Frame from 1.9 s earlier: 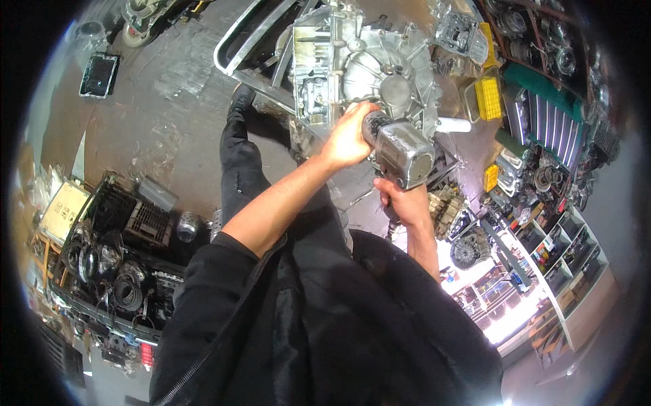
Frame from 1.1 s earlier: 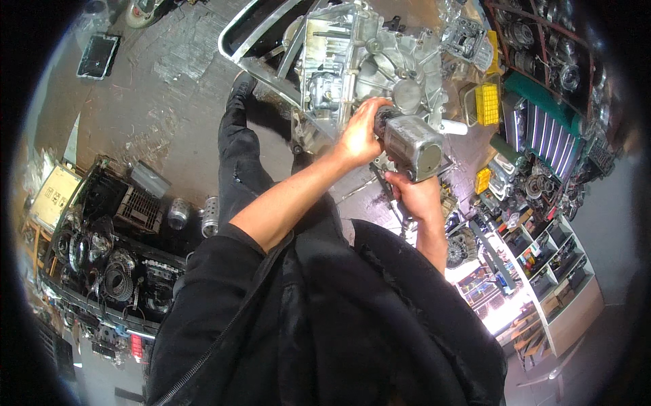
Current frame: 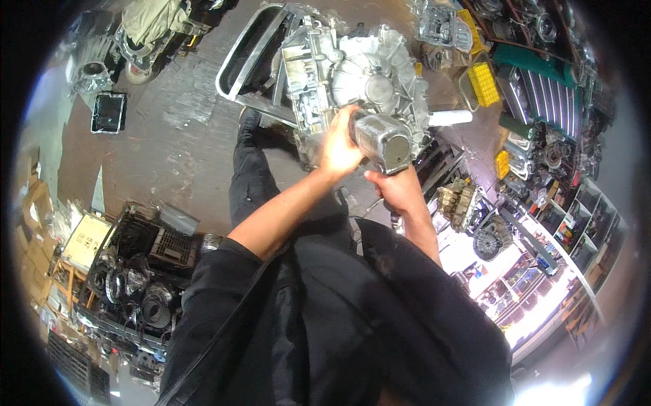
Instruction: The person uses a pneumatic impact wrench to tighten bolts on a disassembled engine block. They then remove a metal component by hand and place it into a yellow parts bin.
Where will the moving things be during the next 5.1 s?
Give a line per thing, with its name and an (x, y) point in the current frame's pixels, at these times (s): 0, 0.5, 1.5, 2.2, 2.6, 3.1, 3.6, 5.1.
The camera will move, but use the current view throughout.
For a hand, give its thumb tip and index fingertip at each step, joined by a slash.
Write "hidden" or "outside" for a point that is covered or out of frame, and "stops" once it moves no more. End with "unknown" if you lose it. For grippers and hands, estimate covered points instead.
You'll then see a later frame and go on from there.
grey pneumatic impact wrench: (382, 141) (372, 139) (362, 138) (363, 142) (380, 121) (384, 122) (388, 122) (375, 104)
left hand: (372, 144)/(357, 108) (346, 125)/(353, 90) (346, 130)/(343, 90) (345, 129)/(348, 94) (359, 108)/(362, 76) (361, 107)/(364, 76) (362, 105)/(367, 73) (359, 101)/(355, 67)
right hand: (365, 174)/(374, 163) (346, 165)/(354, 158) (337, 159)/(346, 157) (338, 167)/(350, 162) (349, 143)/(357, 137) (348, 147)/(358, 132) (355, 143)/(361, 134) (346, 133)/(355, 126)

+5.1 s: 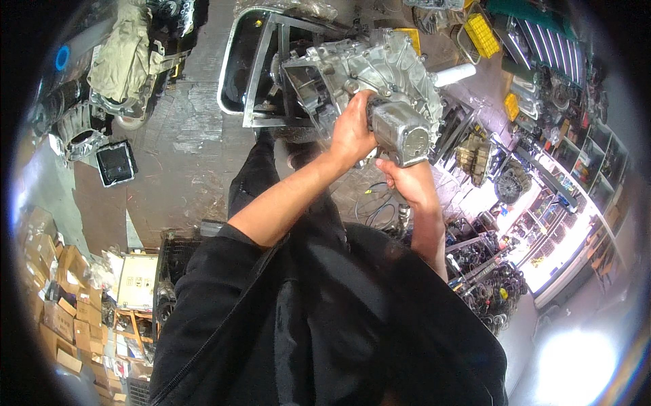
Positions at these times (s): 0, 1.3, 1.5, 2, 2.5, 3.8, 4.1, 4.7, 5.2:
grey pneumatic impact wrench: (399, 131) (415, 103) (407, 100) (413, 104) (413, 101) (436, 79) (437, 72) (429, 71) (442, 79)
left hand: (383, 129)/(372, 93) (390, 109)/(382, 69) (392, 109)/(372, 68) (395, 104)/(377, 69) (396, 103)/(377, 70) (404, 82)/(396, 48) (408, 81)/(395, 45) (412, 82)/(389, 44) (414, 82)/(405, 48)
right hand: (378, 164)/(384, 153) (392, 135)/(394, 131) (391, 132)/(399, 126) (390, 136)/(393, 128) (391, 134)/(393, 128) (412, 112)/(416, 106) (417, 105)/(419, 98) (412, 105)/(415, 99) (421, 113)/(423, 103)

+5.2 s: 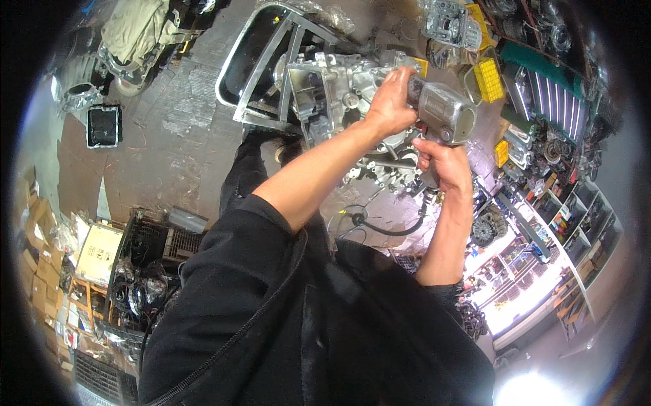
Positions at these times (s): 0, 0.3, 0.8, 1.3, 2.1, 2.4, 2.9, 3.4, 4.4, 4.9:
grey pneumatic impact wrench: (444, 112) (456, 119) (458, 109) (462, 96) (471, 113) (476, 94) (467, 74) (473, 86) (481, 108) (477, 90)
left hand: (415, 109)/(414, 74) (421, 109)/(426, 76) (426, 100)/(431, 71) (430, 97)/(424, 64) (436, 109)/(434, 83) (443, 89)/(439, 64) (441, 79)/(429, 52) (444, 87)/(434, 60) (451, 100)/(450, 82) (452, 95)/(442, 68)
right hand: (415, 141)/(419, 131) (427, 145)/(432, 137) (431, 132)/(434, 127) (439, 125)/(442, 118) (444, 139)/(449, 133) (447, 119)/(454, 117) (449, 106)/(454, 111) (447, 114)/(453, 118) (457, 128)/(461, 129) (460, 119)/(465, 122)

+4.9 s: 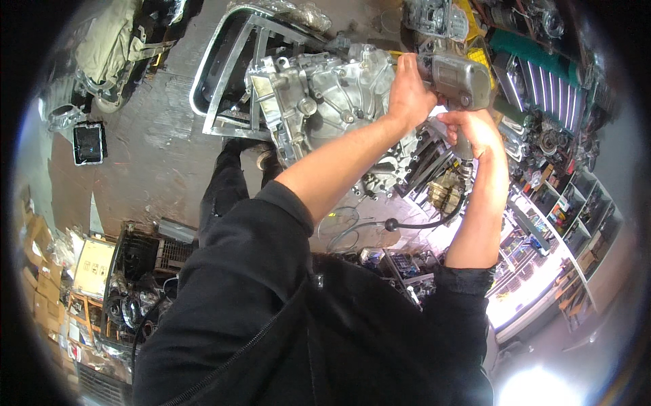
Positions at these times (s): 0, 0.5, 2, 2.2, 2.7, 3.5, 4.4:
grey pneumatic impact wrench: (459, 81) (466, 88) (459, 107) (466, 108) (471, 114) (470, 143) (469, 132)
left hand: (430, 89)/(417, 59) (439, 91)/(426, 63) (427, 107)/(422, 82) (433, 107)/(429, 84) (441, 107)/(434, 86) (440, 129)/(441, 114) (440, 129)/(436, 106)
right hand: (440, 116)/(446, 120) (444, 120)/(450, 125) (443, 138)/(446, 137) (444, 140)/(448, 138) (448, 144)/(452, 148) (446, 166)/(449, 164) (447, 162)/(449, 152)

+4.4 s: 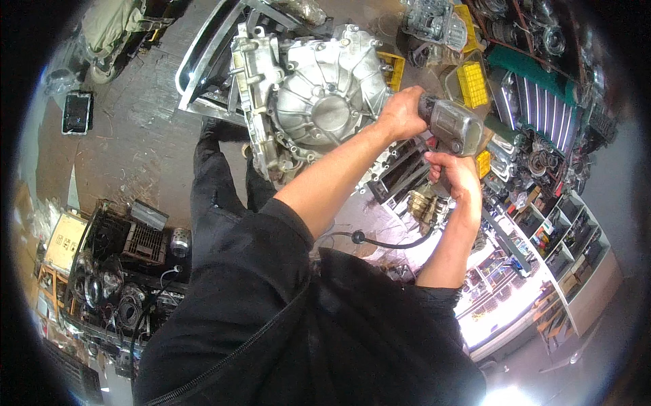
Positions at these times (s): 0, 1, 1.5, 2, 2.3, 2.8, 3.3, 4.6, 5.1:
grey pneumatic impact wrench: (455, 126) (455, 126) (457, 133) (462, 144) (459, 165) (453, 157) (452, 144) (447, 177) (446, 165)
left hand: (424, 122)/(421, 98) (425, 124)/(422, 93) (425, 128)/(426, 97) (429, 132)/(432, 104) (431, 152)/(434, 128) (425, 147)/(426, 123) (426, 142)/(423, 115) (419, 165)/(425, 143) (422, 158)/(422, 134)
right hand: (428, 154)/(431, 145) (428, 154)/(433, 144) (428, 157)/(434, 154) (432, 167)/(438, 165) (433, 183)/(436, 185) (427, 177)/(428, 177) (426, 172)/(432, 164) (420, 196)/(421, 183) (425, 189)/(429, 180)

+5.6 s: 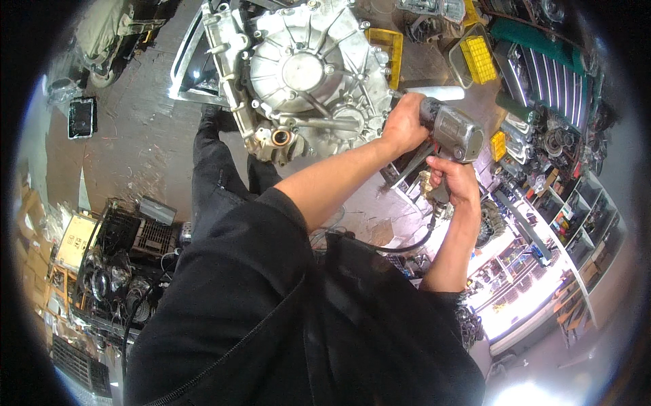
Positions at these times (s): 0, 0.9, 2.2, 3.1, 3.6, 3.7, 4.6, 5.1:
grey pneumatic impact wrench: (455, 133) (444, 160) (440, 182) (429, 178) (431, 178) (431, 181) (413, 196) (411, 186)
left hand: (425, 124)/(425, 97) (413, 152)/(417, 128) (412, 164)/(419, 145) (403, 172)/(406, 143) (402, 175)/(405, 140) (403, 175)/(408, 142) (388, 183)/(398, 161) (388, 178)/(392, 155)
right hand: (429, 158)/(434, 154) (416, 184)/(419, 172) (410, 203)/(415, 189) (406, 201)/(408, 189) (401, 200)/(407, 193) (402, 203)/(407, 196) (385, 215)/(389, 208) (383, 208)/(388, 201)

